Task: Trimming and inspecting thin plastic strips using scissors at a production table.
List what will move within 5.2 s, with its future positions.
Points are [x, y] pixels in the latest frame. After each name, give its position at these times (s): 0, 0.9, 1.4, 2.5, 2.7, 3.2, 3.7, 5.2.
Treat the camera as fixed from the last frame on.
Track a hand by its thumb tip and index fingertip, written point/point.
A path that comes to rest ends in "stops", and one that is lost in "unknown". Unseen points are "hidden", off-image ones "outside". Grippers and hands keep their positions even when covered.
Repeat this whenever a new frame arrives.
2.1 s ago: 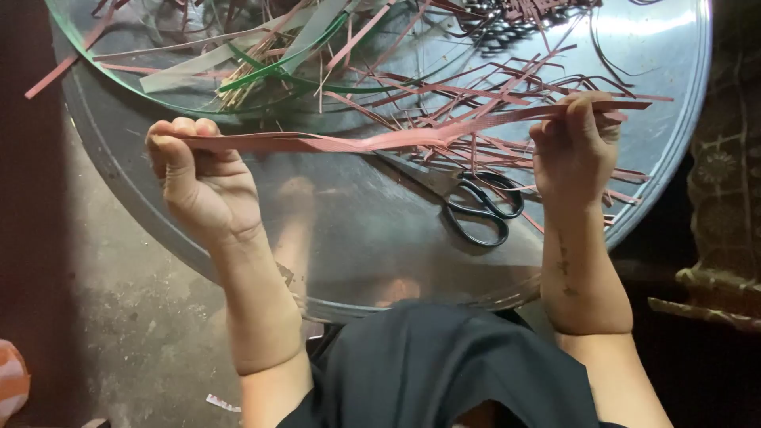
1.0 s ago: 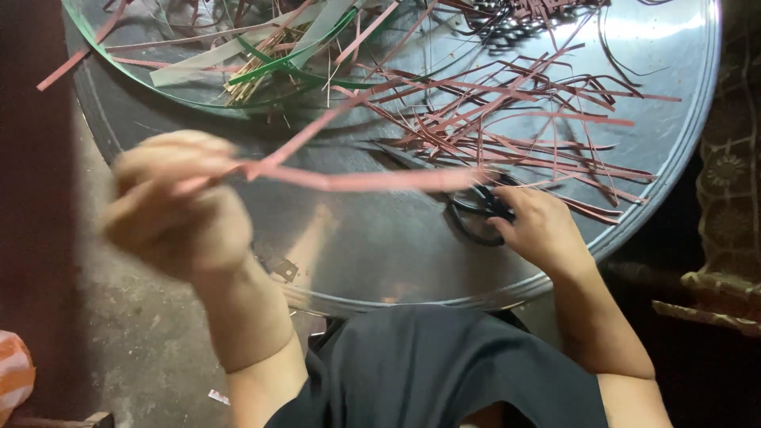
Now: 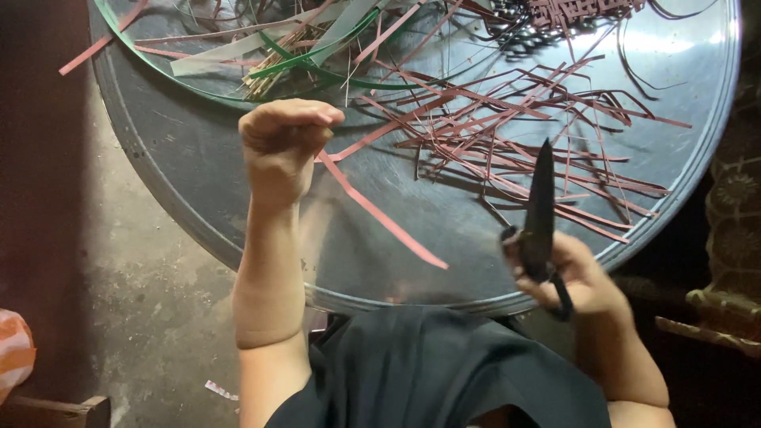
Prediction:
black-handled scissors: [537, 244] [452, 257] [448, 259] [449, 262] [452, 261] [527, 208] [534, 204] [530, 193]
wide pink plastic strip: [354, 194] [380, 221] [380, 229] [384, 230] [383, 231] [399, 117] [420, 21] hidden
wide pink plastic strip: [363, 143] [389, 129] [390, 134] [393, 132] [395, 130] [382, 87] hidden [322, 49]
left hand: [334, 127]/[326, 123] [393, 201]/[371, 195] [400, 208]/[382, 206] [410, 210]/[395, 210] [414, 204]/[403, 196] [368, 42]/[370, 26] [396, 2]/[402, 12] [480, 227]/[476, 221]
right hand: [515, 283]/[516, 264] [531, 323]/[442, 289] [516, 336]/[433, 282] [460, 310]/[450, 307] [471, 316]/[454, 302] [521, 259]/[490, 238] [519, 259]/[489, 232] [470, 224]/[478, 211]

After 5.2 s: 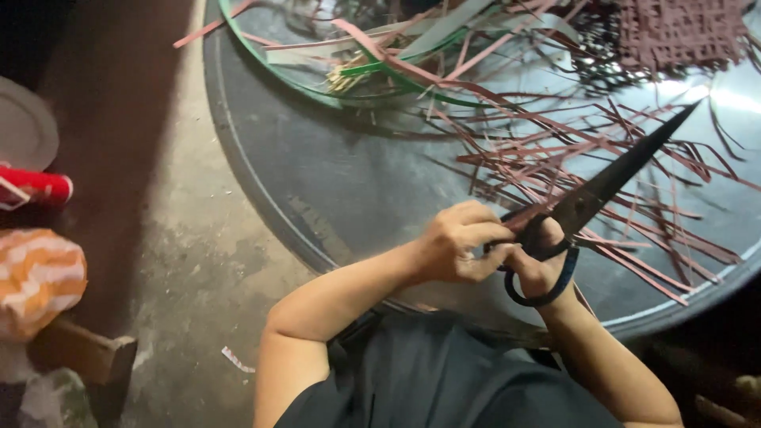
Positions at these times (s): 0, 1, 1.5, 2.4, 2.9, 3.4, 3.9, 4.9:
black-handled scissors: [568, 214] [493, 233] [498, 241] [521, 207] [533, 209] [494, 261] stops
wide pink plastic strip: hidden [469, 136] [438, 115] [468, 126] [477, 118] [418, 81] [422, 83] [429, 83]
left hand: [513, 243]/[510, 236] [476, 192]/[481, 157] [460, 168]/[454, 117] [478, 204]/[478, 206] [469, 200]/[482, 193] [445, 130]/[439, 119] [453, 146]/[451, 138] [457, 154]/[459, 142]
right hand: [502, 239]/[511, 227] [459, 261]/[465, 252] [463, 265]/[467, 258] [476, 249]/[479, 242] [481, 247]/[487, 234] [494, 318]/[480, 259] [503, 317]/[472, 258] [509, 324]/[472, 257]

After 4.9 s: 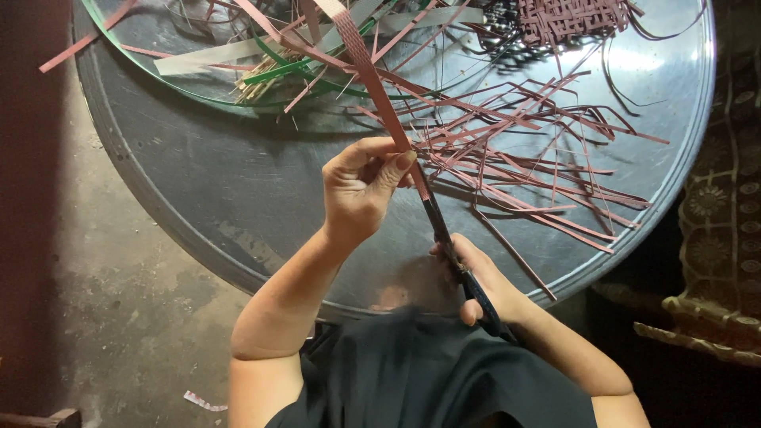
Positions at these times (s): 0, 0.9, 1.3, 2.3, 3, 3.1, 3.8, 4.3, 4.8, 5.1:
wide pink plastic strip: [373, 86] [383, 83] [380, 84] [381, 78] [364, 85] [346, 94] [363, 103] [362, 104] [362, 105] [342, 138]
left hand: [409, 157]/[410, 145] [415, 155]/[411, 150] [413, 148]/[409, 152] [405, 141]/[406, 151] [381, 124]/[384, 128] [364, 115]/[367, 112] [390, 137]/[370, 98] [389, 138]/[369, 100] [391, 135]/[368, 95] [321, 111]/[337, 91]
right hand: [473, 324]/[433, 259] [477, 313]/[439, 257] [468, 301]/[447, 259] [457, 289]/[452, 261] [462, 294]/[459, 270] [461, 299]/[455, 277] [480, 314]/[445, 273] [470, 304]/[453, 274] [466, 300]/[456, 277] [469, 313]/[455, 286]

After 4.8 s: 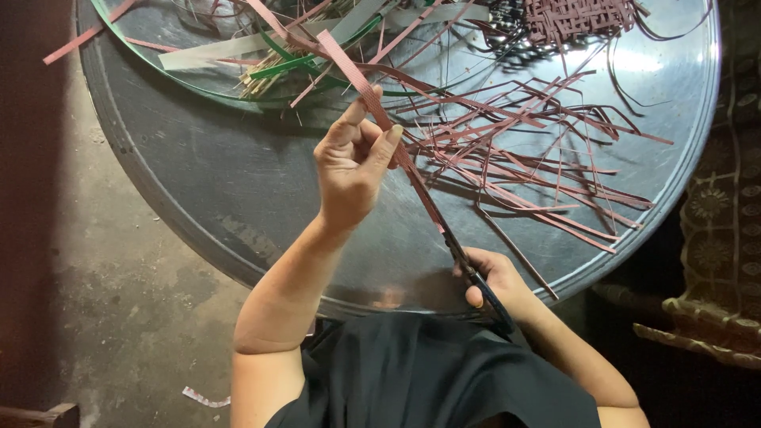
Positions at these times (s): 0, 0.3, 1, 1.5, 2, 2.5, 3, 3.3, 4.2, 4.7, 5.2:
wide pink plastic strip: [370, 100] [349, 133] [336, 108] [337, 101] [337, 99] [355, 98] [356, 98] [355, 94] [368, 101] [370, 101] [375, 96]
left hand: [398, 131]/[376, 90] [328, 105]/[344, 86] [365, 122]/[359, 102] [365, 123]/[362, 105] [368, 122]/[364, 104] [386, 133]/[383, 115] [389, 134]/[385, 115] [389, 130]/[385, 111] [399, 142]/[378, 91] [397, 142]/[379, 91] [406, 146]/[391, 100]
right hand: [470, 298]/[459, 274] [472, 311]/[458, 284] [494, 323]/[459, 285] [483, 313]/[456, 279] [476, 313]/[458, 280] [481, 311]/[458, 277] [475, 301]/[461, 274] [469, 302]/[457, 273] [485, 308]/[459, 271] [474, 303]/[467, 277] [488, 304]/[458, 266]

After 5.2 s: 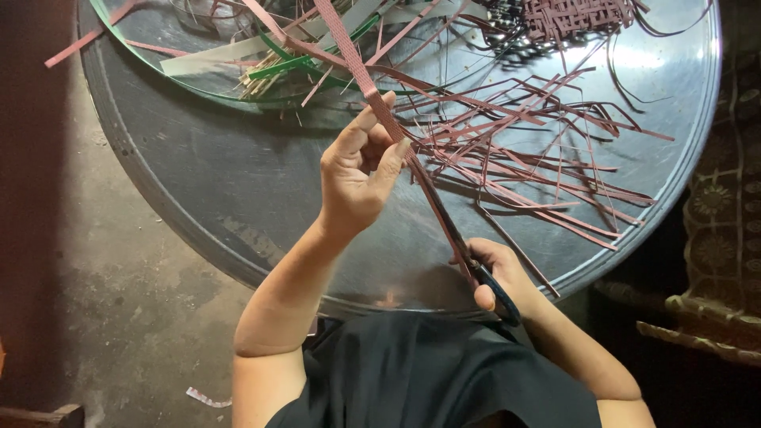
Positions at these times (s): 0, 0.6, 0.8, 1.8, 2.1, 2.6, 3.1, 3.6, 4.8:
wide pink plastic strip: [372, 95] [372, 95] [375, 95] [366, 138] [381, 118] [378, 119] [380, 118] [375, 118] [383, 119]
left hand: [404, 145]/[389, 99] [407, 146]/[392, 102] [407, 148]/[394, 101] [363, 116]/[366, 112] [401, 139]/[402, 135] [398, 139]/[401, 137] [397, 138]/[402, 142] [395, 138]/[398, 144] [398, 141]/[406, 143]
right hand: [487, 302]/[458, 265] [475, 297]/[460, 269] [474, 298]/[461, 270] [477, 310]/[458, 278] [488, 315]/[463, 274] [494, 315]/[463, 275] [483, 307]/[459, 273] [474, 305]/[460, 274] [471, 303]/[456, 264]

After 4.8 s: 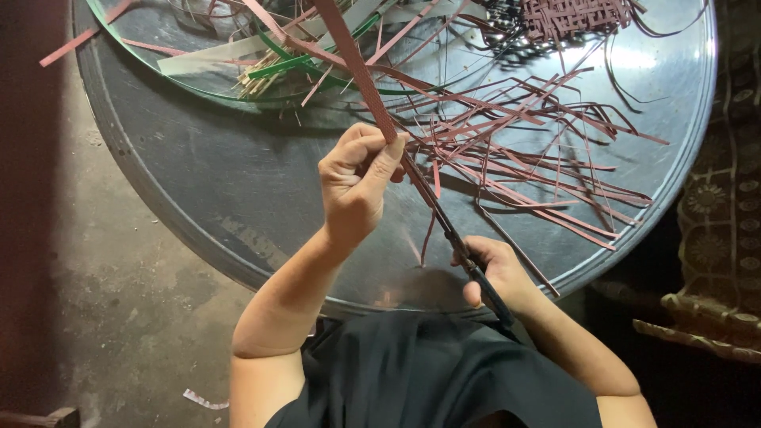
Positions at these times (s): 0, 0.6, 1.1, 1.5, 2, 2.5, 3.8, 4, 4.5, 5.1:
wide pink plastic strip: [383, 119] [359, 114] [377, 122] [374, 123] [376, 125] [364, 157] [354, 123] [354, 124] [356, 121] [360, 140]
left hand: [398, 142]/[406, 143] [376, 130]/[376, 116] [393, 145]/[388, 146] [389, 146]/[386, 150] [387, 145]/[385, 151] [349, 133]/[351, 135] [371, 134]/[373, 146] [372, 136]/[371, 148] [372, 134]/[371, 138] [349, 118]/[343, 113]

